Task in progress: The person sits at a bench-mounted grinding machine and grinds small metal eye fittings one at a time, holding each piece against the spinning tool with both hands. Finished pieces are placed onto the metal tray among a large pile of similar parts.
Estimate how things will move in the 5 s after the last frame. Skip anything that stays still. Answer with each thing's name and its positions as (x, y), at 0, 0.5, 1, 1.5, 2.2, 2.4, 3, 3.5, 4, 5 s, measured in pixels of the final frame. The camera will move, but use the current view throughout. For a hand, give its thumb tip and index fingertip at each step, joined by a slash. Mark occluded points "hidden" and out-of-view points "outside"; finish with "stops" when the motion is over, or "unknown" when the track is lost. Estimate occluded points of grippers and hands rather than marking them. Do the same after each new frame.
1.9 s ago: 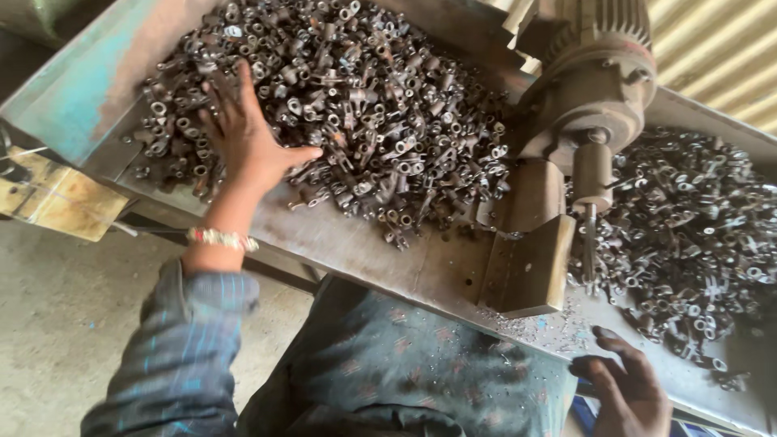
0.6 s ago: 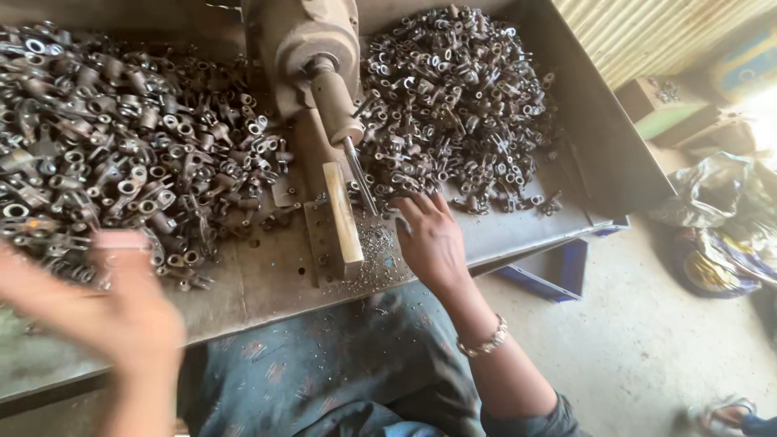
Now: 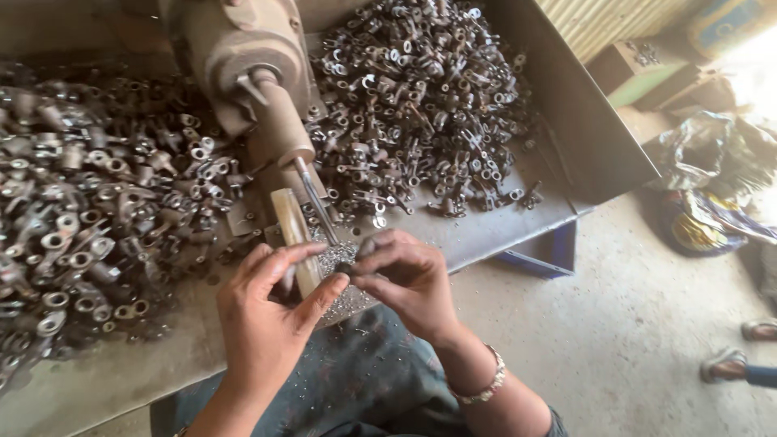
small metal eye fitting: (344, 267) (343, 259) (325, 209) (254, 289) hidden hidden hidden hidden hidden hidden
small metal eye fitting: hidden hidden hidden hidden (363, 269) (344, 264) (349, 266) (333, 241) (255, 314) hidden
small metal eye fitting: hidden hidden hidden hidden hidden hidden hidden hidden (412, 214) (333, 250)
handful of metal eye fittings: hidden hidden hidden hidden hidden hidden hidden hidden (256, 307) (275, 269)
left hand: (338, 275)/(313, 245) (332, 279)/(321, 260) (323, 226)/(311, 210) (227, 282)/(234, 279) (351, 290)/(323, 259) (341, 279)/(321, 257) (335, 260)/(323, 256) (322, 249)/(314, 241) (238, 264)/(246, 264) (326, 258)/(312, 247)
right hand: (359, 281)/(362, 269) (364, 255)/(362, 242) (352, 213)/(346, 200) (409, 241)/(409, 221) (382, 253)/(380, 252) (365, 251)/(365, 251) (362, 253)/(367, 254) (346, 231)/(352, 238) (406, 213)/(418, 200) (351, 245)/(350, 241)

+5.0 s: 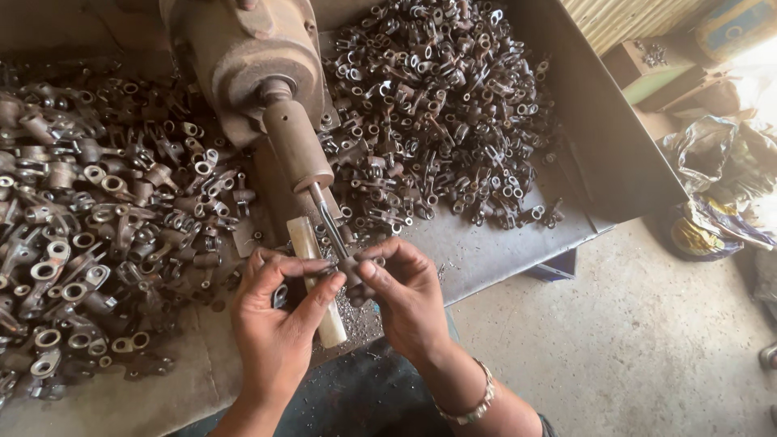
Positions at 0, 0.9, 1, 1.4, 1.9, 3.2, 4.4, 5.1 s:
small metal eye fitting: (348, 271) (230, 343) (215, 309) hidden hidden hidden hidden hidden
small metal eye fitting: hidden hidden hidden (402, 284) (352, 292) (220, 332) hidden hidden
small metal eye fitting: hidden hidden hidden hidden hidden (426, 196) (360, 287) hidden
handful of metal eye fittings: (287, 293) (236, 351) (222, 330) (251, 328) (273, 301) (230, 325) (278, 291) hidden
left hand: (342, 280)/(326, 268) (211, 317)/(242, 313) (188, 292)/(218, 282) (284, 313)/(284, 294) (336, 303)/(320, 278) (189, 298)/(212, 295) (348, 295)/(328, 278) (307, 279)/(292, 265)
right hand: (367, 264)/(366, 259) (422, 225)/(409, 197) (413, 220)/(397, 185) (417, 286)/(395, 270) (364, 307)/(363, 283) (416, 202)/(434, 178) (375, 272)/(376, 272) (369, 288)/(372, 267)

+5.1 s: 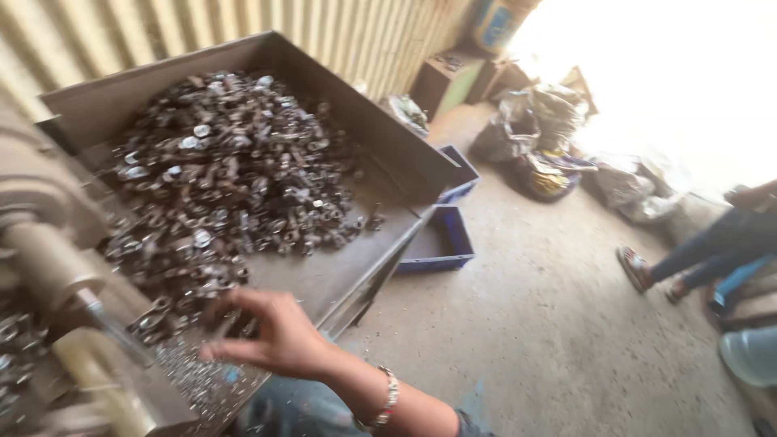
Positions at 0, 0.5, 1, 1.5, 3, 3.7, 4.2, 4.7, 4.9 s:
small metal eye fitting: hidden (257, 272) (200, 341) (176, 298) hidden hidden hidden hidden hidden
small metal eye fitting: hidden hidden hidden hidden (213, 341) (205, 348) (160, 316) outside hidden
handful of metal eye fittings: hidden hidden (135, 393) hidden hidden hidden hidden outside outside
left hand: (146, 376)/(123, 370) (113, 399)/(95, 382) (185, 358)/(166, 346) (158, 304)/(147, 297) (203, 366)/(180, 367) (198, 364)/(171, 362) (144, 332)/(135, 329) outside outside
right hand: (214, 352)/(216, 331) (243, 285)/(247, 260) (215, 325)/(214, 318) (201, 280)/(202, 280) (227, 343)/(222, 320) (224, 341)/(226, 333) (178, 302)/(188, 302) (255, 285)/(266, 255) (272, 291)/(275, 260)

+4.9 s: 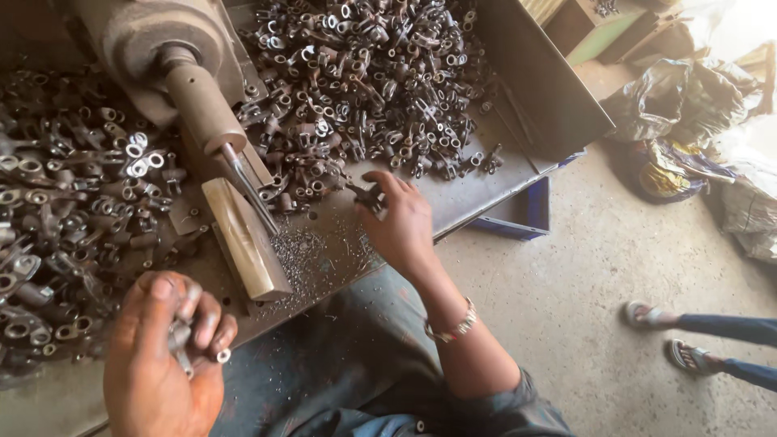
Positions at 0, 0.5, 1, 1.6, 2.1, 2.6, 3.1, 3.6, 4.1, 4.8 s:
small metal eye fitting: (368, 197) (300, 253) (304, 255) (284, 226) (166, 326) hidden hidden hidden hidden hidden
small metal eye fitting: hidden hidden hidden hidden hidden (303, 245) (297, 272) (256, 214) (147, 321) hidden
handful of metal eye fittings: (191, 340) (228, 287) (233, 280) (229, 248) (183, 311) (225, 281) (220, 290) (189, 242) (151, 303) (207, 280)
left hand: (164, 287)/(177, 310) (287, 269)/(267, 254) (294, 271)/(272, 261) (270, 241)/(258, 227) (138, 288)/(146, 270) (287, 271)/(254, 244) (285, 298)/(261, 274) (238, 221)/(226, 213) (110, 279)/(126, 280) (251, 265)/(244, 256)
right hand: (361, 208)/(371, 179) (319, 269)/(312, 240) (319, 252)/(320, 239) (299, 214)/(300, 212) (313, 181)/(319, 156) (329, 238)/(320, 228) (311, 262)/(308, 253) (273, 212)/(271, 203) (302, 234)/(297, 195) (345, 250)/(338, 226)

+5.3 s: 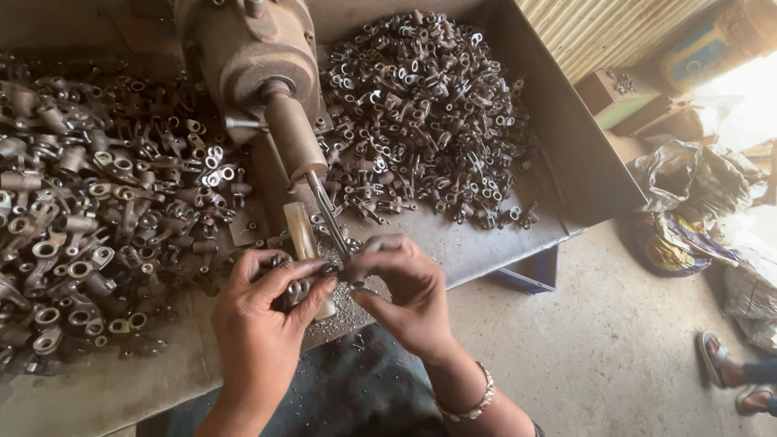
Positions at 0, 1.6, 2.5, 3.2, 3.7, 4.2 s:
small metal eye fitting: hidden hidden (357, 277) (331, 232) (233, 335) hidden
left hand: (332, 285)/(318, 257) (166, 233)/(93, 210) (342, 282)/(334, 265) (323, 242)/(314, 238) (202, 296)/(224, 305) (279, 298)/(291, 306)
right hand: (353, 297)/(356, 270) (344, 255)/(343, 220) (372, 263)/(372, 262) (347, 230)/(350, 234) (372, 230)/(375, 200) (405, 213)/(411, 195)

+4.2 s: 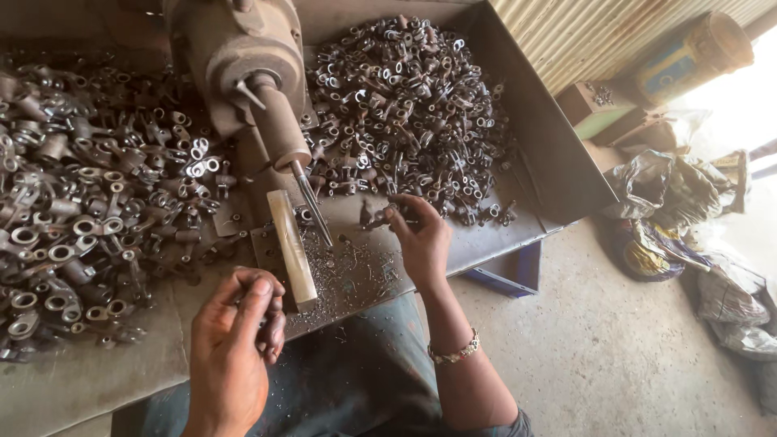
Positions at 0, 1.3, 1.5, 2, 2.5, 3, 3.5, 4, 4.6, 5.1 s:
small metal eye fitting: (378, 217) (349, 275) (347, 274) (320, 223) (234, 305) hidden hidden hidden hidden hidden
small metal eye fitting: hidden hidden hidden hidden hidden (363, 255) (337, 250) (322, 213) (228, 336) hidden
handful of metal eye fittings: hidden hidden hidden hidden (232, 303) (283, 301) (277, 270) (274, 228) (230, 319) (265, 296)
left hand: (261, 289)/(273, 298) (335, 286)/(322, 273) (333, 283)/(316, 273) (307, 225)/(301, 218) (198, 278)/(220, 279) (338, 300)/(314, 265) (326, 260)/(313, 248) (311, 215)/(303, 208) (205, 282)/(208, 269) (317, 283)/(295, 273)
right hand: (389, 211)/(395, 194) (364, 267)/(368, 270) (364, 267)/(367, 266) (338, 223)/(341, 224) (357, 218)/(366, 191) (362, 257)/(371, 243) (355, 245)/(357, 244) (344, 212)/(347, 214) (323, 222)/(325, 192) (349, 244)/(352, 220)

